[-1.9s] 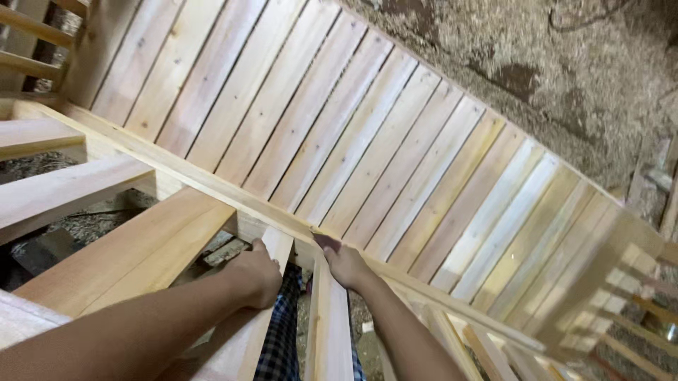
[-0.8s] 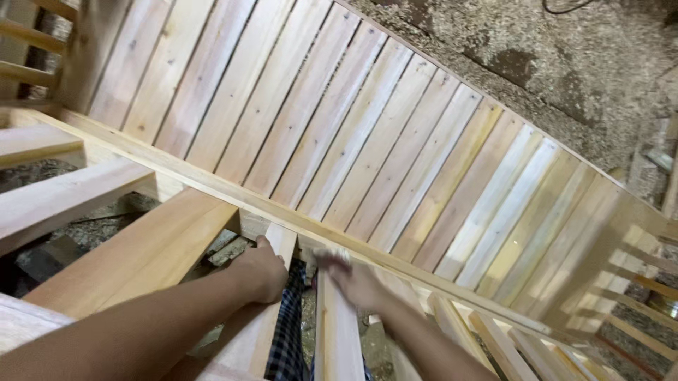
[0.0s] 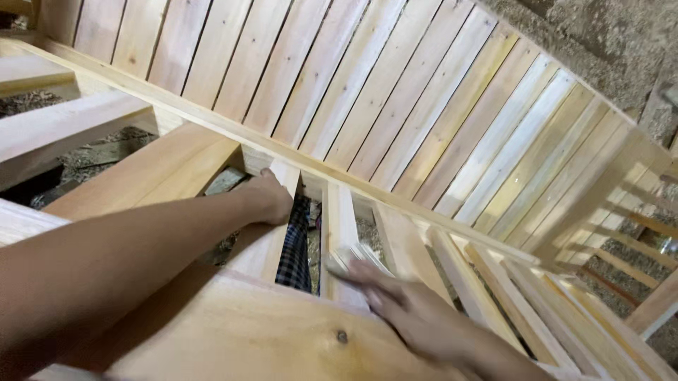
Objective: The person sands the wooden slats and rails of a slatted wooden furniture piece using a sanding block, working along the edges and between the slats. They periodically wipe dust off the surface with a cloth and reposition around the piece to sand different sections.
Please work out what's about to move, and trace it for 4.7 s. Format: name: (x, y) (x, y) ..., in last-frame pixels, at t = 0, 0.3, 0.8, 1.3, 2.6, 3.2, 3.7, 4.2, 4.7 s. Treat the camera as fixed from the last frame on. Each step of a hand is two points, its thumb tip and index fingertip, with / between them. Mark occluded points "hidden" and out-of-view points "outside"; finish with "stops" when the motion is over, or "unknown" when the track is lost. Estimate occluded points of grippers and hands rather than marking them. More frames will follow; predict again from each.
maroon sandpaper with pale backing: (355, 262) (336, 193) (341, 206) (341, 236) (339, 182) (405, 286) (394, 289) (382, 239) (376, 205)
left hand: (281, 204)/(256, 171) (284, 193)/(257, 172) (283, 204)/(265, 176) (286, 198)/(265, 174) (286, 201)/(265, 180) (381, 235)/(366, 196) (383, 231)/(372, 191) (382, 245)/(378, 201) (381, 240)/(376, 198)
right hand: (365, 282)/(344, 261) (331, 202)/(320, 193) (342, 216)/(328, 199) (353, 252)/(340, 238) (334, 192)/(329, 183) (416, 292)/(400, 282) (407, 298)/(391, 283) (383, 259)/(372, 243) (378, 227)/(364, 211)

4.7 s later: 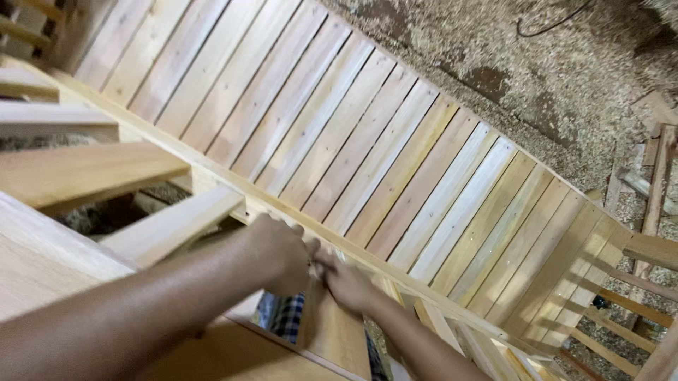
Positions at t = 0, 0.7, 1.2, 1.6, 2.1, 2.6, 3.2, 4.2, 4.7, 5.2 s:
maroon sandpaper with pale backing: (326, 255) (340, 328) (340, 328) (329, 261) (328, 255) (339, 276) (349, 281) outside (339, 253) (398, 287)
left hand: (307, 278)/(313, 239) (293, 285)/(291, 245) (288, 258)/(264, 233) (285, 259)/(259, 232) (287, 260)/(261, 234) (286, 263)/(261, 235) (284, 266)/(259, 239) (289, 264)/(264, 237) (325, 256)/(308, 216) (393, 301)/(399, 287)
right hand: (324, 277)/(315, 261) (343, 343)/(338, 332) (327, 344)/(324, 327) (318, 280)/(315, 262) (319, 269)/(315, 260) (327, 287)/(320, 277) (334, 295)/(335, 283) (346, 356)/(339, 339) (355, 256)/(353, 259) (423, 298)/(413, 288)

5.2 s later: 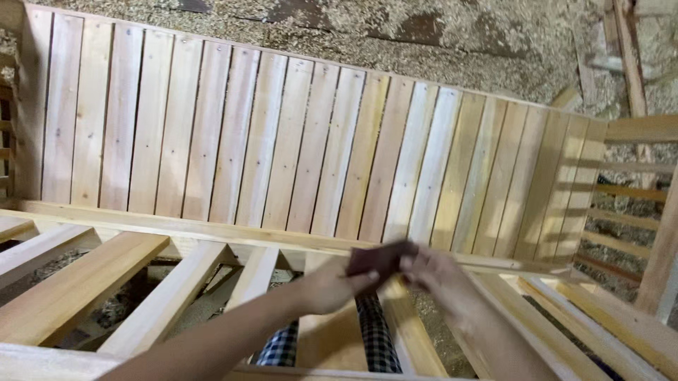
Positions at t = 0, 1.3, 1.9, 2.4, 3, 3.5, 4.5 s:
maroon sandpaper with pale backing: (379, 260) (285, 308) (278, 338) (302, 304) (284, 322) (320, 264) (349, 295)
left hand: (374, 277)/(381, 259) (294, 316)/(296, 291) (290, 344)/(292, 305) (300, 318)/(305, 303) (282, 345)/(294, 312) (338, 282)/(334, 278) (361, 315)/(361, 289)
right hand: (405, 262)/(397, 254) (417, 294)/(417, 281) (428, 296)/(425, 285) (426, 298)/(423, 293) (441, 300)/(434, 290) (438, 307)/(428, 295) (477, 324)/(465, 308)

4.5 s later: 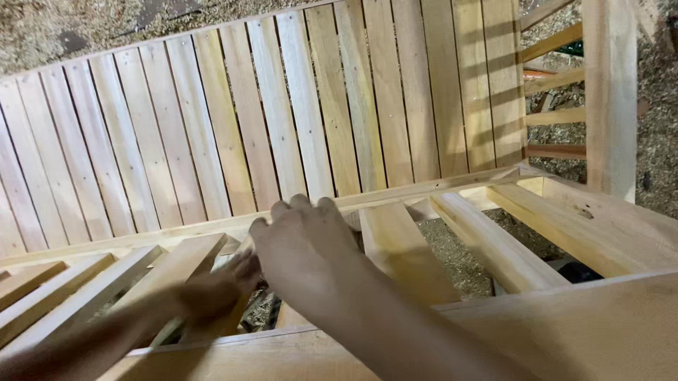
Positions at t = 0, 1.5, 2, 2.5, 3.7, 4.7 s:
maroon sandpaper with pale backing: (250, 262) (238, 295) (244, 288) (263, 256) (203, 340) (252, 246)
left hand: (262, 279)/(272, 253) (221, 310)/(222, 318) (240, 297)/(247, 292) (257, 274)/(256, 277) (201, 329)/(218, 319) (261, 261)/(270, 247)
right hand: (288, 254)/(285, 240) (331, 245)/(276, 219) (324, 228)/(300, 192) (329, 227)/(298, 192) (311, 238)/(284, 201) (288, 244)/(288, 220)

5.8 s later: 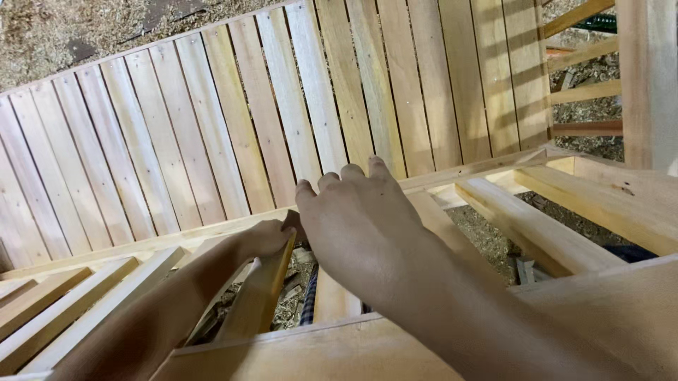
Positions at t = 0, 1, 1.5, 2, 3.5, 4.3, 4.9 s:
maroon sandpaper with pale backing: (290, 221) (281, 181) (329, 213) (328, 210) (425, 256) (363, 198) (352, 217)
left hand: (296, 230)/(294, 235) (256, 167)/(261, 154) (316, 188)/(294, 190) (322, 228)/(321, 227) (331, 229)/(299, 232) stops
right hand: (332, 219)/(321, 193) (298, 186)/(306, 109) (344, 233)/(332, 216) (333, 222)/(341, 206) (393, 260)/(399, 238) (360, 212)/(362, 197) (344, 231)/(354, 214)

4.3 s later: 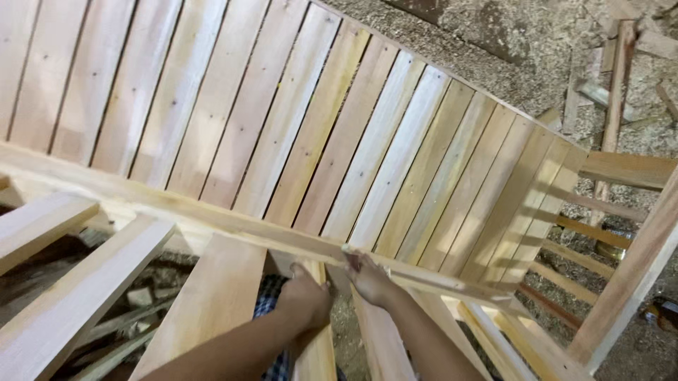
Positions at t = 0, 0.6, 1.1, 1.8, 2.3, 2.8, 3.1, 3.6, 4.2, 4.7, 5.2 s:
maroon sandpaper with pale backing: (356, 258) (354, 283) (366, 284) (372, 292) (374, 289) (372, 285) outside (407, 379) outside (402, 357) (368, 264)
right hand: (350, 273)/(353, 256) (346, 298)/(351, 278) (360, 296)/(361, 276) (358, 306)/(365, 282) (369, 306)/(373, 289) (373, 298)/(370, 293) outside (390, 379)/(389, 363) outside/(397, 362) (391, 364)/(390, 341) (366, 275)/(369, 271)

